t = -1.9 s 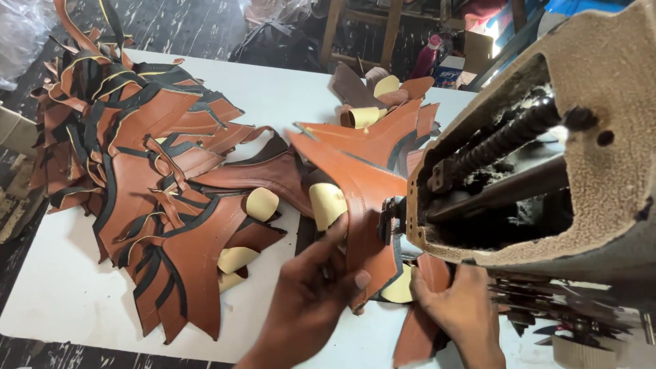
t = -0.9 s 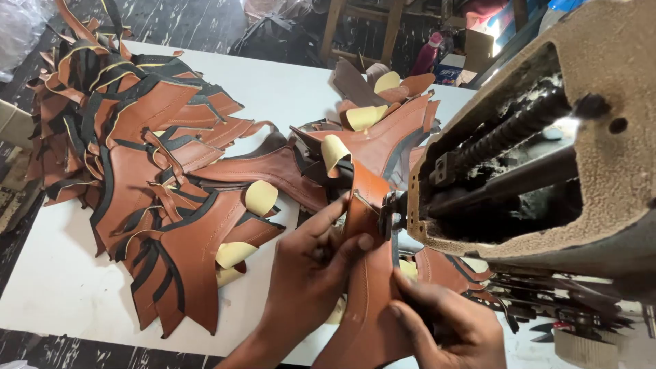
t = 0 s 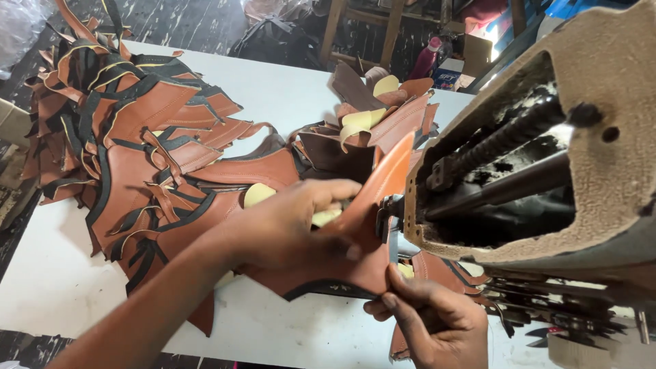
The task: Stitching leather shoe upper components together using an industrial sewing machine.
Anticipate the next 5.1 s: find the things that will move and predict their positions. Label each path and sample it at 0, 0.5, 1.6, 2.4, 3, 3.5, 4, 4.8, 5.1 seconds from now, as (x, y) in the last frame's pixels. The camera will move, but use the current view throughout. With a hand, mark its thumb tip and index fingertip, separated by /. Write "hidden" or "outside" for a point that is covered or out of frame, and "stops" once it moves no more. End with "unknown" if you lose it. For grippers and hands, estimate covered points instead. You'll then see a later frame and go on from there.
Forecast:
brown leather shoe upper: (346, 256) (348, 210) (337, 237) (374, 190) (391, 158) (394, 155) (349, 132) stops
brown leather shoe upper: hidden hidden hidden (423, 311) (404, 310) (389, 315) (372, 290) (355, 227) (352, 210)
left hand: (358, 260)/(374, 220) (359, 212)/(383, 185) (369, 255)/(352, 228) (362, 280)/(353, 231) (361, 237)/(357, 191) (377, 251)/(357, 195) (378, 297)/(373, 207) (360, 232)/(379, 190) (364, 216)/(381, 189)
right hand: (391, 300)/(387, 277) (400, 288)/(391, 258) (406, 321)/(402, 293) (408, 268)/(437, 242) (405, 322)/(430, 287) (405, 313)/(411, 277) (413, 330)/(411, 304) (395, 296)/(396, 267) (394, 283)/(389, 252)

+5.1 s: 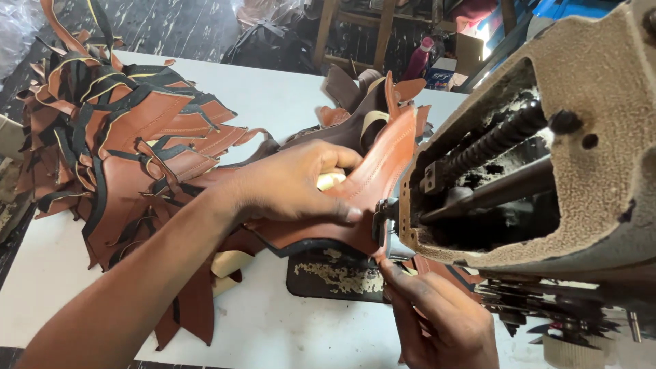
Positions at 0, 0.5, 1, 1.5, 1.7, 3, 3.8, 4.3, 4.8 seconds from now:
brown leather shoe upper: (346, 215) (327, 223) (324, 240) (345, 219) (353, 210) (374, 180) (372, 162) stops
brown leather shoe upper: hidden hidden hidden hidden hidden (387, 314) (361, 294) (345, 246) (344, 216)
left hand: (358, 221)/(375, 193) (344, 236)/(349, 201) (360, 260)/(338, 235) (390, 318)/(346, 252) (371, 305)/(339, 246) (363, 272)/(355, 218) (366, 308)/(377, 196) (360, 254)/(376, 219) (354, 222)/(378, 195)
right hand: (390, 288)/(385, 257) (427, 276)/(392, 233) (393, 326)/(391, 296) (397, 301)/(393, 279) (404, 288)/(400, 269) (389, 317)/(399, 268) (407, 332)/(406, 305) (392, 301)/(389, 267) (395, 291)/(387, 257)

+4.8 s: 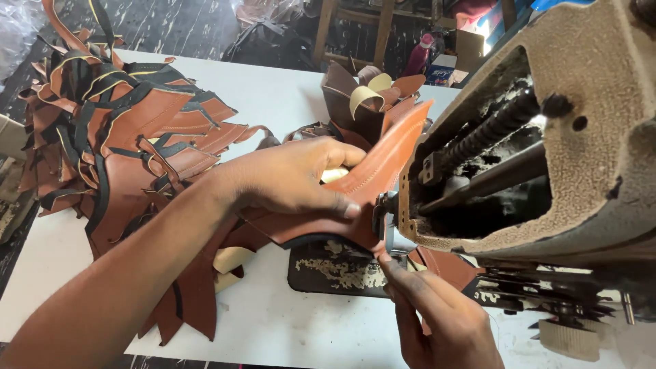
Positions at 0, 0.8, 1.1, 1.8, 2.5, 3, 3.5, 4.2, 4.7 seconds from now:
brown leather shoe upper: (343, 213) (326, 232) (328, 236) (349, 191) (381, 154) (387, 153) (393, 89) stops
brown leather shoe upper: (449, 269) (449, 269) (449, 269) (449, 269) (445, 298) (383, 320) (371, 310) (359, 266) (350, 223)
left hand: (353, 219)/(377, 191) (350, 255)/(338, 224) (365, 252)/(342, 221) (362, 286)/(340, 235) (353, 247)/(348, 192) (369, 264)/(360, 203) (367, 247)/(345, 194) (358, 273)/(382, 196) (363, 221)/(392, 177)
right hand: (395, 287)/(386, 254) (382, 313)/(383, 265) (404, 318)/(401, 289) (413, 271)/(411, 261) (426, 298)/(455, 270) (389, 308)/(395, 264) (407, 330)/(407, 307) (398, 305)/(393, 286) (395, 286)/(388, 257)

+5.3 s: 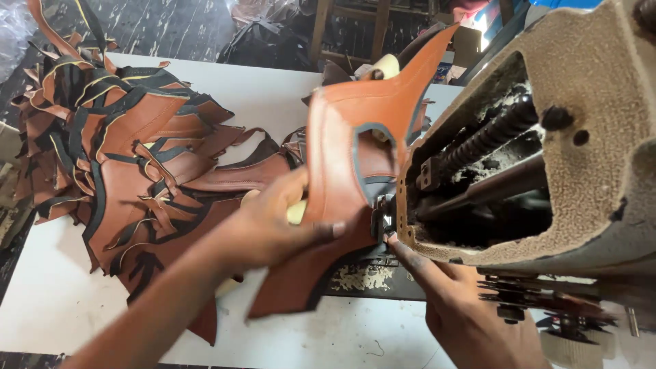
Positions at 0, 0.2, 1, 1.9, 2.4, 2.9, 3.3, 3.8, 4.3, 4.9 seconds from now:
brown leather shoe upper: (323, 241) (327, 228) (353, 210) (375, 178) stops
chain of stitched leather uppers: (297, 154) (297, 154) (297, 154) (336, 170) (352, 78) hidden hidden hidden hidden hidden
stack of brown leather uppers: (169, 251) (169, 251) (169, 251) (169, 251) (169, 251) (180, 269) (199, 261) (207, 242) (208, 258) (234, 277)
left hand: (345, 228)/(346, 186) (345, 247)/(342, 219) (383, 289)/(333, 227) (348, 239)/(366, 199) (358, 129)/(357, 80) (174, 267)/(132, 254) (187, 308)/(126, 292) (153, 234)/(102, 226) (189, 285)/(182, 249) (209, 313)/(211, 271)
right hand: (420, 278)/(391, 238) (416, 271)/(392, 231) (401, 294)/(398, 274) (449, 314)/(457, 290) (455, 320)/(473, 296) (424, 294)/(426, 273) (250, 327)/(251, 287) (247, 271)/(231, 266) (239, 257)/(233, 252) (299, 312)/(278, 303)

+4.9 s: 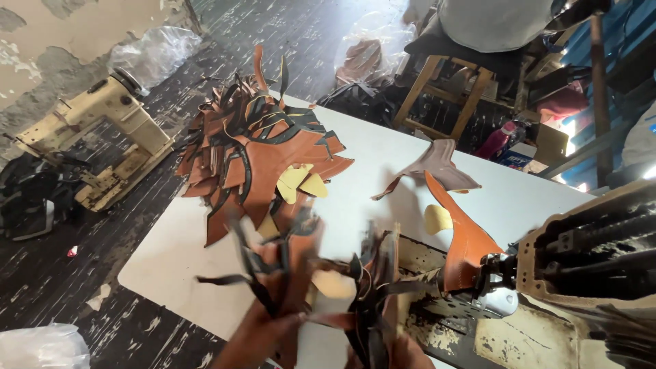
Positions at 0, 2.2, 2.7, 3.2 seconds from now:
stack of brown leather uppers: (323, 287) outside outside outside
left hand: (301, 310)/(305, 276) outside outside outside
right hand: (378, 336)/(355, 323) outside unknown

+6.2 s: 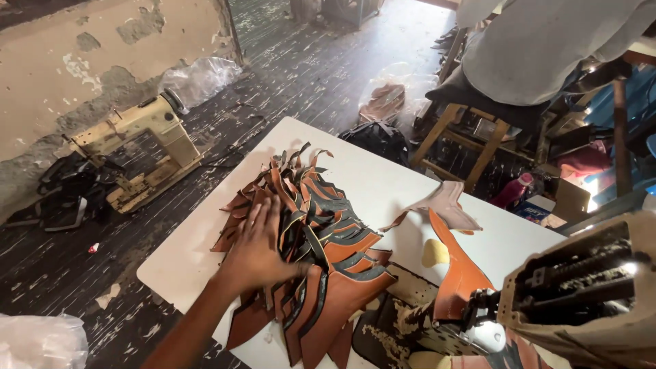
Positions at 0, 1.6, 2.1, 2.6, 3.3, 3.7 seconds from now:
stack of brown leather uppers: (323, 282) (296, 283) (297, 304) (322, 320) (306, 360) (314, 359)
left hand: (313, 278)/(273, 199) (272, 305)/(282, 281) (305, 324)/(287, 289) outside/(278, 368) outside/(287, 317) (308, 332)/(309, 293)

